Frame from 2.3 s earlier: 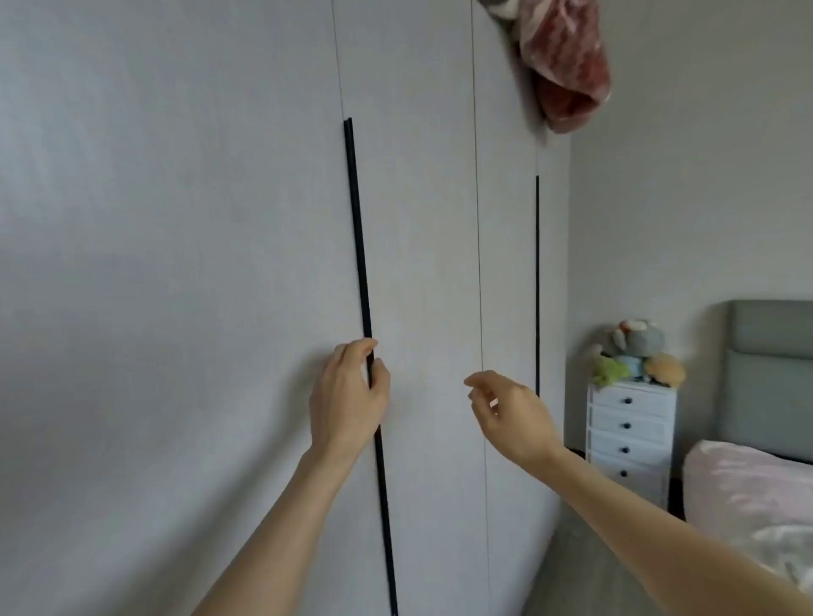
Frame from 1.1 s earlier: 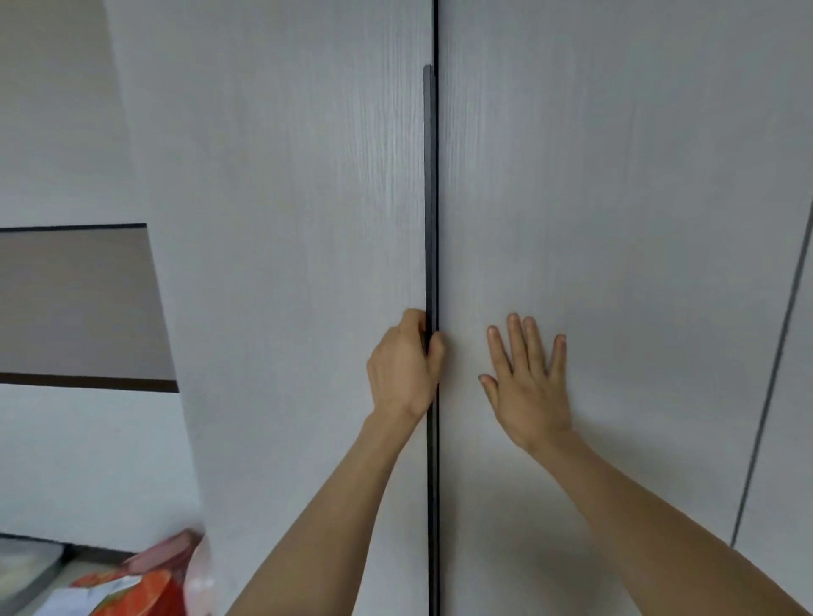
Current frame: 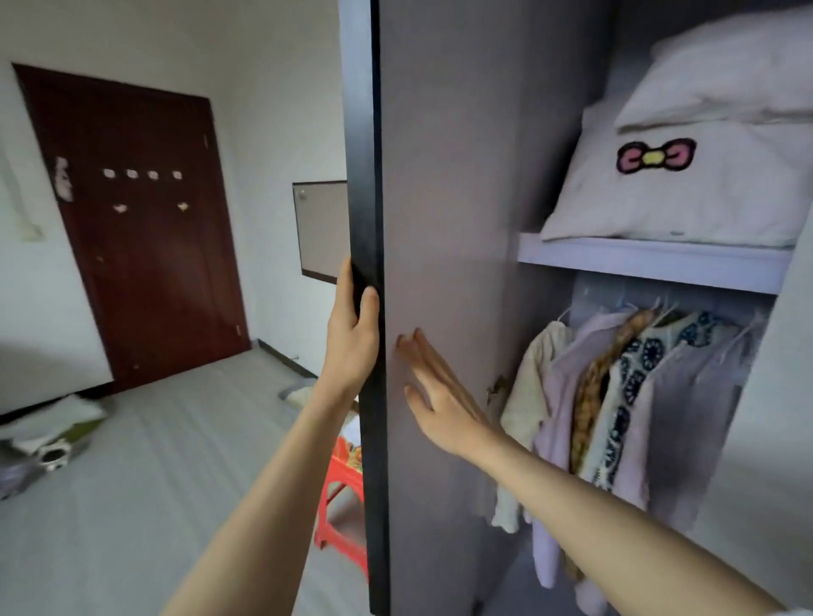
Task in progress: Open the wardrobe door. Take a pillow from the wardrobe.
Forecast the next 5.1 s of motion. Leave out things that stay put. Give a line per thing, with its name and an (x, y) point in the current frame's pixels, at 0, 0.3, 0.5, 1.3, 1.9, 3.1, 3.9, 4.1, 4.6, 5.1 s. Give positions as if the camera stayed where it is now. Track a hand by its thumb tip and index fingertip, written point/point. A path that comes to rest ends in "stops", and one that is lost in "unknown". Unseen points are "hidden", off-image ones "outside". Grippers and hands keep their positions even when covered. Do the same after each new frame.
wardrobe door with long black handle: (445, 343) (420, 326) (421, 318) (622, 46) stops
plain wardrobe door without handle: (775, 445) (775, 445) (775, 445) (775, 445) outside hidden outside stops
pale pink pillow with strawberry patch: (737, 76) (737, 76) (737, 76) (737, 76) (737, 76) (737, 76) (737, 76) (737, 76) outside outside
left hand: (369, 287)/(360, 251) (332, 281)/(312, 249) (358, 328)/(331, 281) outside/(758, 214) outside unknown
right hand: (405, 383)/(404, 329) (389, 370)/(374, 329) (434, 370)/(416, 350) outside outside unknown

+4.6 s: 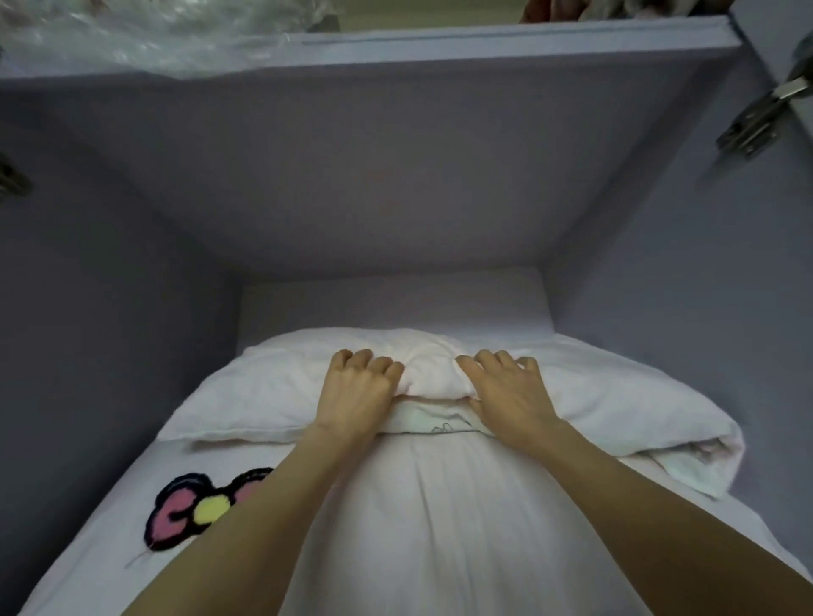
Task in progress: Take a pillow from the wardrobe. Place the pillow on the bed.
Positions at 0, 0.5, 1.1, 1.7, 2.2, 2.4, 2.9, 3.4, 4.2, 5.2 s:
pale pink pillow with strawberry patch: (438, 381) (445, 422) (442, 440) (433, 422) (419, 530) (417, 527) (409, 530) outside hidden hidden
left hand: (379, 407)/(386, 385) (346, 491)/(374, 491) (397, 399)/(363, 388) (326, 436)/(343, 435) (337, 456)/(321, 411) (353, 378)/(321, 339) (300, 383)/(311, 393) outside unknown
right hand: (459, 389)/(458, 353) (534, 517)/(505, 465) (452, 399)/(481, 346) (526, 400)/(512, 407) (452, 514)/(457, 453) (441, 510)/(449, 491) (460, 439)/(459, 379) outside unknown

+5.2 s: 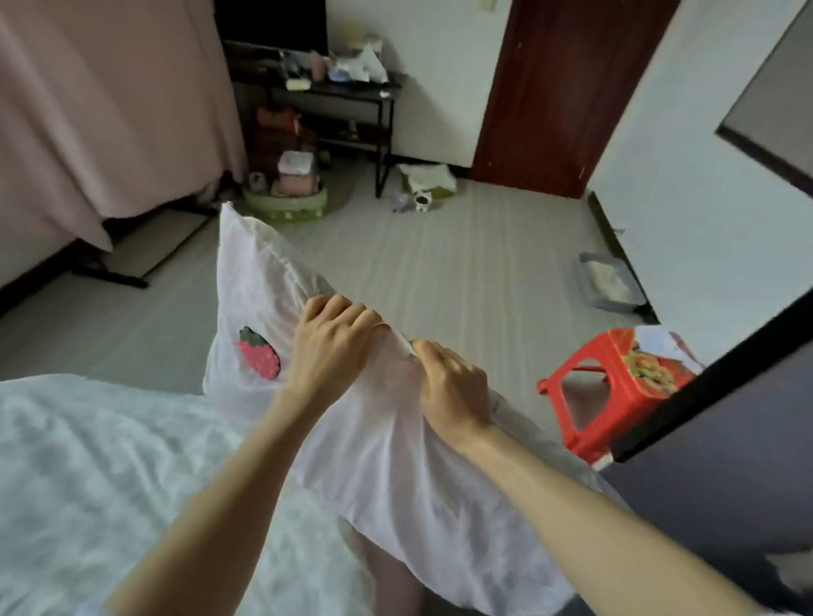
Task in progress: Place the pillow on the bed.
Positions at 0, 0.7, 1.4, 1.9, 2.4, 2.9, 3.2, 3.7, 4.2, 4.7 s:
pale pink pillow with strawberry patch: (400, 451) (303, 326) (280, 220) (221, 215) (28, 196) outside outside outside outside hidden
left hand: (363, 323)/(365, 328) (219, 215)/(220, 239) (208, 139)/(218, 162) (130, 120)/(138, 148) outside outside outside outside unknown
right hand: (439, 368)/(418, 358) (279, 221)/(269, 227) (255, 142)/(246, 153) (172, 135)/(165, 144) outside outside outside outside outside unknown

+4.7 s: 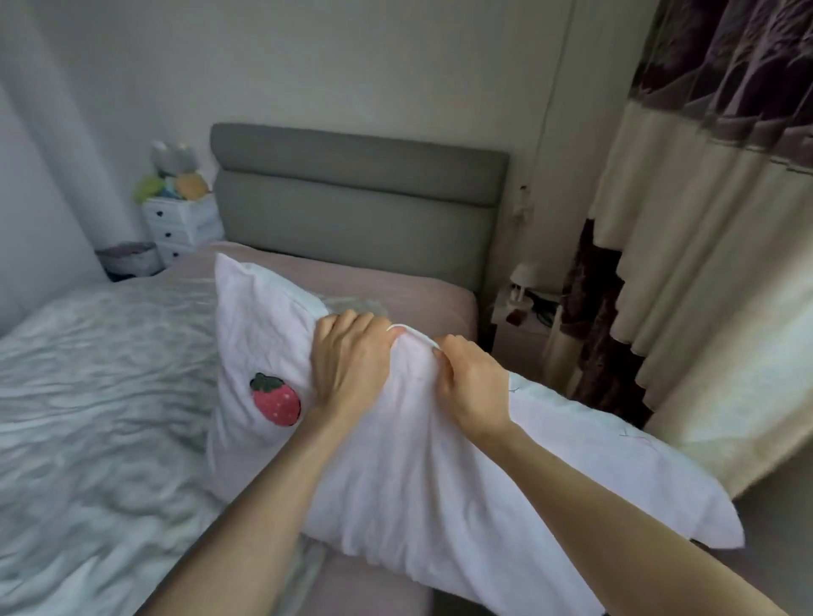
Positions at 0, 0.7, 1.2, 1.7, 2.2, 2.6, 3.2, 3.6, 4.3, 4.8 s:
pale pink pillow with strawberry patch: (426, 464) (449, 258) (422, 224) (385, 226) (384, 258) (379, 269) (380, 255) (379, 260) (384, 259) (392, 264)
left hand: (368, 359)/(377, 356) (413, 199)/(412, 210) (396, 183)/(394, 193) (371, 191)/(367, 197) (358, 245)/(350, 241) (357, 277)/(335, 284) (346, 271)/(331, 267) (356, 271)/(337, 274) (368, 278)/(351, 276) (378, 295)/(364, 292)
right hand: (454, 369)/(442, 366) (446, 210)/(441, 208) (418, 197)/(413, 194) (386, 200)/(381, 203) (384, 242)/(379, 238) (378, 261)/(383, 255) (387, 246)/(385, 248) (391, 253)/(388, 248) (405, 258)/(406, 259) (416, 259)/(417, 262)

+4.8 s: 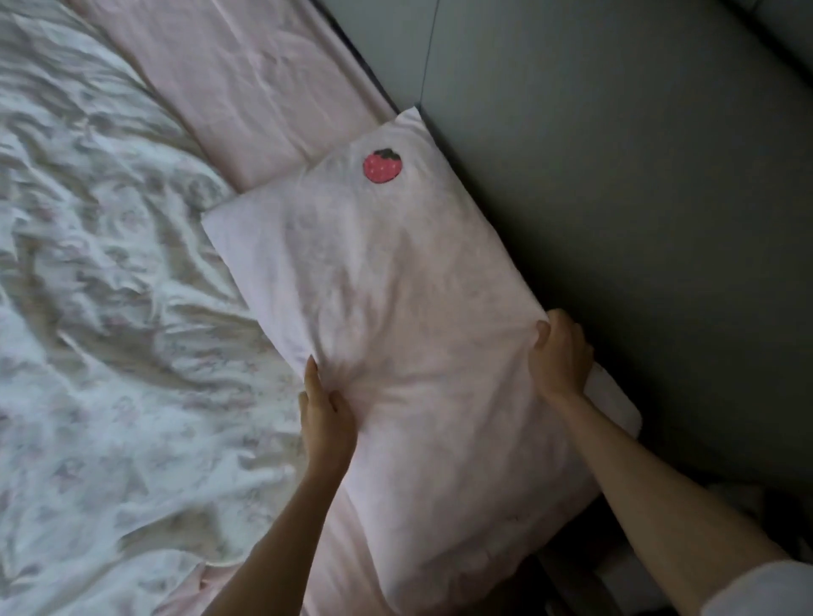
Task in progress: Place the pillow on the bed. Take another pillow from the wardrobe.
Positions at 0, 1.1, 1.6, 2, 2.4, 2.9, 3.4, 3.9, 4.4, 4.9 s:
pale pink pillow with strawberry patch: (419, 356) (431, 228) stops
left hand: (329, 400)/(306, 361) (337, 517)/(329, 472) unknown
right hand: (547, 326)/(546, 332) (419, 470)/(429, 461) unknown

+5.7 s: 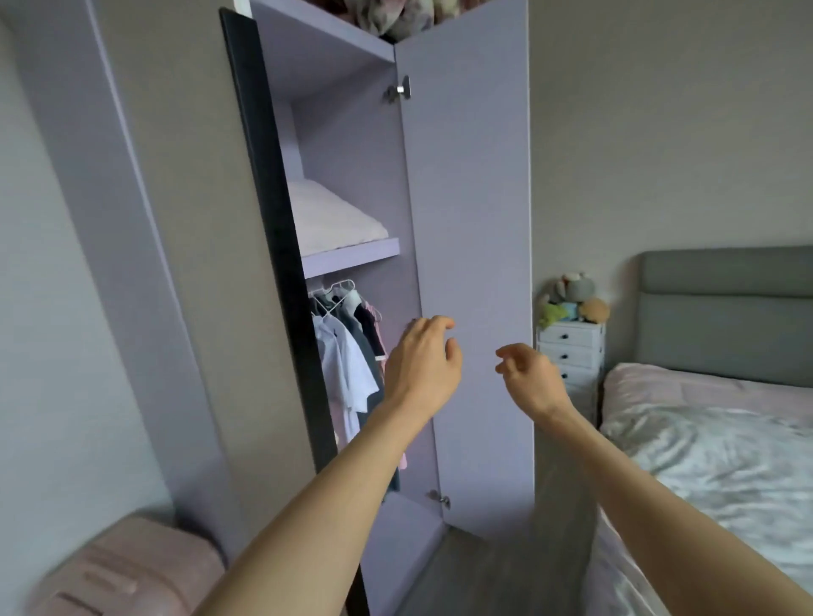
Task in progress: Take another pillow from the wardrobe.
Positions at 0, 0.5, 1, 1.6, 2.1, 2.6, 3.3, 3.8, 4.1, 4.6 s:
pale pink pillow with bow patch: (324, 222) (324, 222) (324, 222) (324, 222) (271, 207) (315, 177) (376, 206) (470, 316) (573, 368) (741, 488)
left hand: (444, 335)/(448, 317) (445, 297)/(448, 286) (355, 228)/(353, 218) (250, 167)/(238, 155) (233, 169)/(228, 174) (270, 119)/(270, 123) (335, 140)/(333, 149) (455, 261)/(450, 271) (571, 308)/(567, 318) (680, 384)/(690, 375)
right hand: (510, 358)/(494, 354) (507, 327)/(497, 323) (425, 252)/(417, 249) (287, 186)/(282, 179) (262, 175)/(259, 166) (290, 134)/(291, 112) (369, 150)/(366, 155) (493, 269)/(487, 270) (617, 332)/(611, 324) (736, 417)/(743, 407)

